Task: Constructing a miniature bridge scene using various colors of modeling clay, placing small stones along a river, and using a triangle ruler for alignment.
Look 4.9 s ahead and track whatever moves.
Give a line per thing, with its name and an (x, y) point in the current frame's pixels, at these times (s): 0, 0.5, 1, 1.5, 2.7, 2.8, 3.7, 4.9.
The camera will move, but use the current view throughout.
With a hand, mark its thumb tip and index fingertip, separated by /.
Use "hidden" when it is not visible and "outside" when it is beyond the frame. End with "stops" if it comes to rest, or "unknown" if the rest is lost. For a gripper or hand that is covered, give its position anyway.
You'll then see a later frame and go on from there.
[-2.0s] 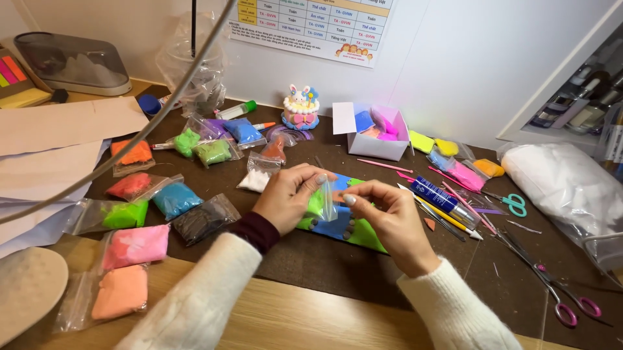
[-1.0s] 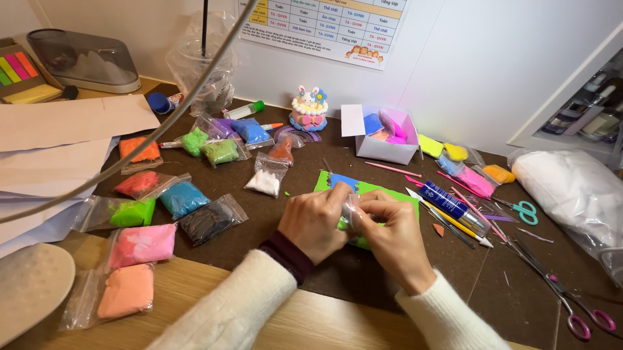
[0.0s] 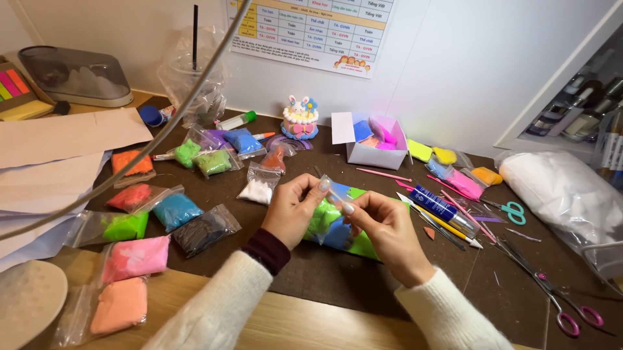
small bag of light green clay: (323, 214) (325, 235) (219, 183) (200, 190) stops
green clay scene with river and bridge: (349, 227) (349, 227) (349, 227) (358, 223) (349, 242) (347, 243) (350, 248) (331, 244)
left hand: (326, 181)/(326, 199) (338, 194)/(337, 215) (212, 169)/(209, 171) (317, 208)/(326, 194) (313, 200)/(325, 188) (314, 206)/(325, 196) (324, 222)/(321, 208) (308, 183)/(304, 178)
right hand: (341, 206)/(344, 216) (333, 218)/(341, 234) (399, 195)/(398, 201) (392, 217)/(377, 195) (359, 228)/(350, 201) (350, 228)/(340, 201) (339, 218)/(338, 198) (367, 304)/(357, 198)

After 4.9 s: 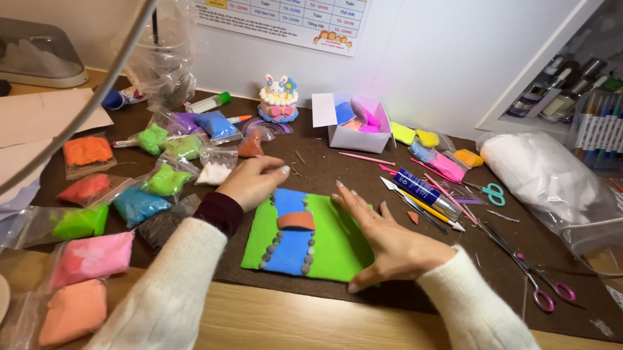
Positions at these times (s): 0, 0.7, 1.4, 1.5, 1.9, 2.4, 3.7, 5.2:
green clay scene with river and bridge: (311, 234) (314, 236) (336, 204) (339, 205) (336, 203) stops
thin pink sculpting tool: (367, 158) (363, 158) (390, 186) (401, 203) (357, 218) (345, 220) (343, 222) (341, 227)
left hand: (287, 170)/(283, 164) (281, 196)/(278, 188) (330, 254)/(287, 187) (332, 225)/(298, 172) (323, 218)/(304, 170) (325, 215)/(304, 174) (318, 214)/(303, 172) (315, 211)/(315, 206)
right hand: (350, 294)/(339, 185) (381, 162)/(376, 156) (400, 193)/(390, 181) (403, 207)/(391, 199) (363, 224)/(357, 221) (349, 224)/(347, 221) (346, 225)/(347, 223) (347, 229)/(349, 232)

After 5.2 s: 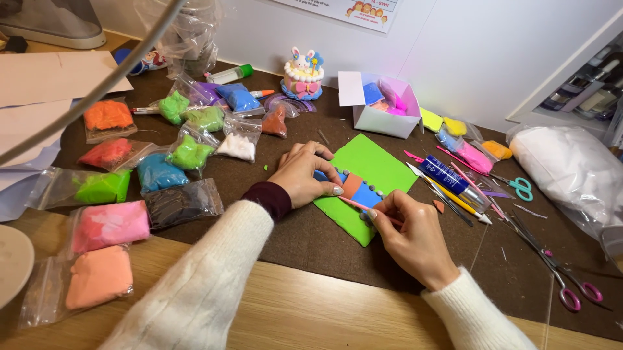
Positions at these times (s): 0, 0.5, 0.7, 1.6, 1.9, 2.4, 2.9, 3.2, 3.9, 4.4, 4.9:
thin pink sculpting tool: (369, 210) (370, 211) (372, 209) (379, 212) (383, 211) (385, 211) (400, 187) (376, 177) (379, 180) stops
right hand: (373, 213)/(374, 216) (371, 215)/(372, 214) (373, 214)/(375, 215) (380, 215)/(383, 215) (386, 216)/(388, 217) (388, 215)/(389, 214) (404, 195)/(405, 194) (366, 179)/(370, 181) (372, 182)/(370, 182) (373, 184)/(370, 183) (379, 184)/(376, 184)

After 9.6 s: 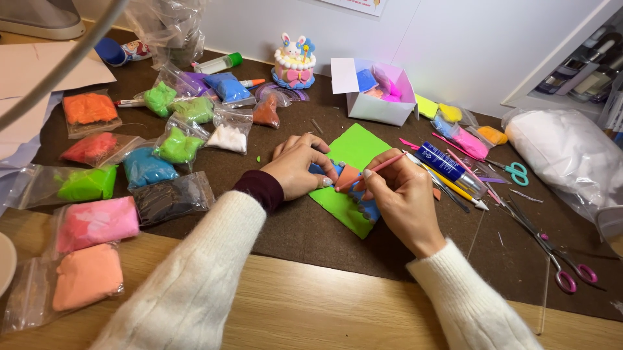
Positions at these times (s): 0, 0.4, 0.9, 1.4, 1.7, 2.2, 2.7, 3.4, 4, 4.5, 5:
green clay scene with river and bridge: (356, 179) (357, 178) (357, 179) (357, 179) (357, 179) (357, 178) (357, 179) (357, 178) (358, 179) (358, 174) (338, 174)
thin pink sculpting tool: (371, 171) (379, 171) (377, 172) (375, 172) (370, 173) (369, 172) (369, 172) (375, 173) (430, 146) (419, 148) (422, 154)
left hand: (330, 182)/(332, 181) (329, 183)/(332, 182) (330, 183)/(332, 181) (330, 183)/(332, 181) (331, 183)/(332, 181) (331, 183)/(334, 181) (331, 183)/(333, 181) (330, 183)/(333, 180) (328, 182)/(330, 172) (336, 212)/(310, 143) (297, 152)/(303, 133)
right hand: (367, 173)/(364, 174) (376, 173)/(373, 173) (374, 171)/(371, 171) (372, 174)/(369, 172) (368, 173)/(365, 174) (365, 174)/(363, 173) (367, 174)/(363, 173) (371, 175)/(369, 173) (428, 146)/(426, 146) (418, 142)/(414, 143) (418, 146)/(411, 153)

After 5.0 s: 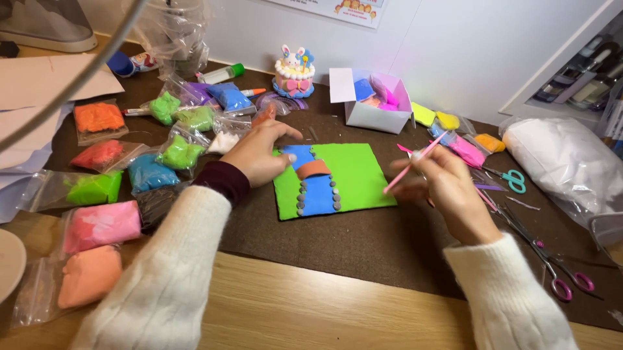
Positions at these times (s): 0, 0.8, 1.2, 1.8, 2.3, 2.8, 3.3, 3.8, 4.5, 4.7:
green clay scene with river and bridge: (334, 180) (324, 199) stops
thin pink sculpting tool: (416, 161) (359, 151) (350, 155) (345, 157) stops
left hand: (294, 158)/(300, 140) (310, 173)/(304, 183) stops
right hand: (411, 153)/(405, 160) (356, 148)/(354, 153) (344, 153)/(344, 158) (341, 156)/(341, 159) (337, 160)/(336, 163) (334, 164)/(333, 164) stops

